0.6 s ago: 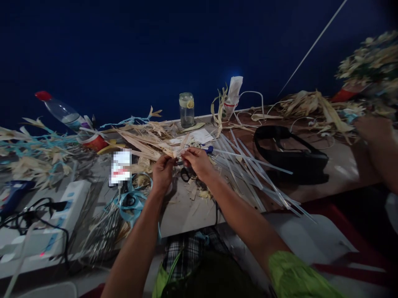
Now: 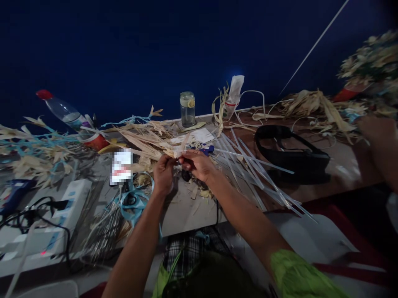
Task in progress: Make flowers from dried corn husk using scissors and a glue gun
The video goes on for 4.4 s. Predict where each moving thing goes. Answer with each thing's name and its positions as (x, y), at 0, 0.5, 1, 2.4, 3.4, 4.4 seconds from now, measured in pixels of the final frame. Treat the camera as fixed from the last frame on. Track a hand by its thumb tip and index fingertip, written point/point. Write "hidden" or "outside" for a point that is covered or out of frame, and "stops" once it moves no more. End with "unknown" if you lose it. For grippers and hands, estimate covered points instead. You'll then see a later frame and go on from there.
left hand: (175, 159)/(176, 160) (175, 158)/(175, 158) (177, 162)/(178, 159) (172, 159)/(174, 157) (169, 160)/(169, 157) (167, 161)/(166, 162)
right hand: (182, 153)/(182, 157) (185, 149)/(180, 150) (181, 153)/(186, 158) (177, 164)/(183, 167) (173, 168)/(177, 167) (169, 168)/(178, 170)

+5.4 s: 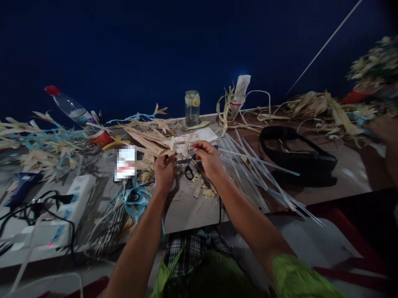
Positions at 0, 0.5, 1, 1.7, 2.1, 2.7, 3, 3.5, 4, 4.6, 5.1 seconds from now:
small corn husk flower: (173, 151) (169, 150) (168, 151) (164, 146) (165, 147) (167, 147) (172, 148) (170, 150) (167, 148) (165, 150) (162, 148)
broad pointed corn husk piece: hidden hidden (181, 149) (178, 142) (176, 144) (181, 149) (184, 150) (184, 150) (181, 150) (180, 151) (177, 150)
right hand: (194, 150)/(193, 148) (193, 146)/(194, 152) (188, 150)/(187, 146) (180, 149)/(184, 137) (179, 154)/(181, 148) (183, 158)/(187, 157) (186, 152)/(187, 153) (189, 147)/(191, 152) (190, 150)/(192, 150) (194, 161)/(193, 159) (191, 169)/(191, 162)

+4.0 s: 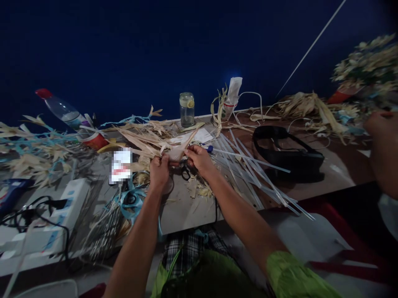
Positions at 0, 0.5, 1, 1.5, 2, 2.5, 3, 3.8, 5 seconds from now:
black-handled scissors: (185, 170) (185, 170) (184, 167) (184, 165) (184, 161) (187, 150) (185, 152) (191, 148) (187, 160)
small corn husk flower: (163, 150) (161, 151) (158, 150) (157, 150) (158, 149) (151, 151) hidden hidden hidden
broad pointed corn husk piece: (177, 151) (175, 152) (173, 151) (171, 149) (172, 150) (167, 147) (166, 147) (174, 150) (170, 154)
left hand: (169, 154)/(171, 158) (167, 154)/(167, 157) (164, 153)/(166, 157) (162, 152)/(165, 157) (163, 152)/(165, 157) (158, 150)/(159, 155) (160, 150)/(162, 155) (165, 153)/(166, 159) (161, 153)/(163, 158)
right hand: (186, 151)/(187, 151) (190, 161)/(189, 160) (187, 170)/(187, 163) (189, 166)/(186, 159) (187, 161)/(185, 157) (183, 148)/(184, 143) (183, 152)/(180, 150) (187, 157)/(192, 142) (184, 169)/(181, 160)

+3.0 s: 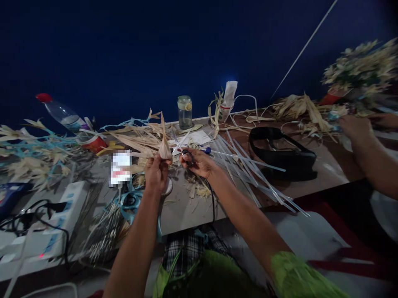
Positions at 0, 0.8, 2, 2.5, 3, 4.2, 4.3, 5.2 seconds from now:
black-handled scissors: (184, 153) (190, 149) (186, 160) (185, 160) (185, 157) (189, 147) (192, 146) (187, 150)
broad pointed corn husk piece: (165, 148) (173, 151) (169, 155) (168, 154) (164, 151) (178, 150) (180, 150) (179, 156)
left hand: (160, 152)/(161, 156) (164, 154)/(165, 160) (160, 154)/(162, 159) (159, 154)/(161, 159) (160, 152)/(159, 157) (172, 157)/(170, 160) (172, 156)/(170, 159) (181, 160)/(178, 160)
right hand: (182, 153)/(179, 151) (185, 157)/(190, 144) (183, 170)/(180, 162) (184, 169)/(181, 165) (184, 166)/(184, 156) (183, 152)/(187, 143) (186, 150)/(189, 143) (183, 159)/(183, 149)

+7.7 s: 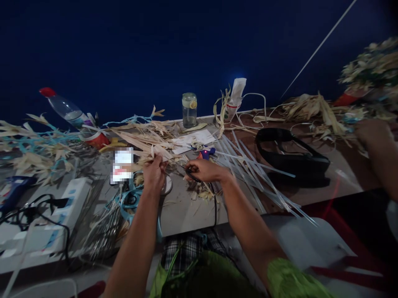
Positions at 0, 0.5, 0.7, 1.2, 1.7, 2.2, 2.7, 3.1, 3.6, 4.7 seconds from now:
black-handled scissors: (187, 168) (183, 167) (182, 167) (181, 167) (180, 168) (180, 168) (180, 167) (181, 167) (182, 166) (195, 151)
small corn husk flower: (154, 152) (156, 151) (156, 152) (158, 151) (157, 151) (157, 151) (157, 151) (159, 151) (162, 151) (176, 159)
broad pointed corn husk piece: (162, 152) (165, 152) (165, 151) (166, 150) (165, 150) (165, 150) (166, 150) (167, 151) (171, 151) (187, 162)
left hand: (164, 153)/(158, 158) (167, 154)/(162, 156) (167, 154)/(163, 157) (169, 153)/(164, 157) (168, 153)/(162, 158) (168, 153)/(163, 157) (168, 153)/(162, 157) (169, 153)/(165, 156) (172, 155)/(167, 157) (183, 161)/(180, 163)
right hand: (186, 179)/(185, 173) (180, 177)/(180, 170) (179, 177)/(179, 171) (176, 175)/(179, 170) (175, 176)/(177, 172) (174, 176)/(177, 170) (176, 177)/(177, 169) (175, 176)/(177, 168) (175, 173)/(177, 167) (187, 154)/(192, 146)

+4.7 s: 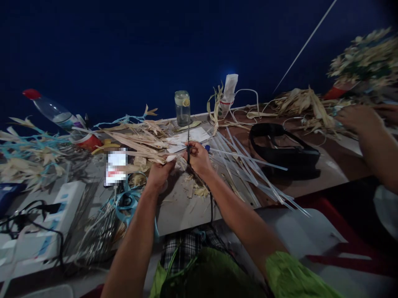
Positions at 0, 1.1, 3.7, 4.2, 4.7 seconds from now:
black-handled scissors: (188, 149) (184, 150) (176, 167) stops
small corn husk flower: (170, 158) (164, 155) hidden (144, 165) (143, 165)
left hand: (177, 160)/(174, 162) (172, 156)/(168, 156) unknown
right hand: (181, 152)/(186, 145) (177, 157)/(185, 145) (171, 174)/(171, 168) stops

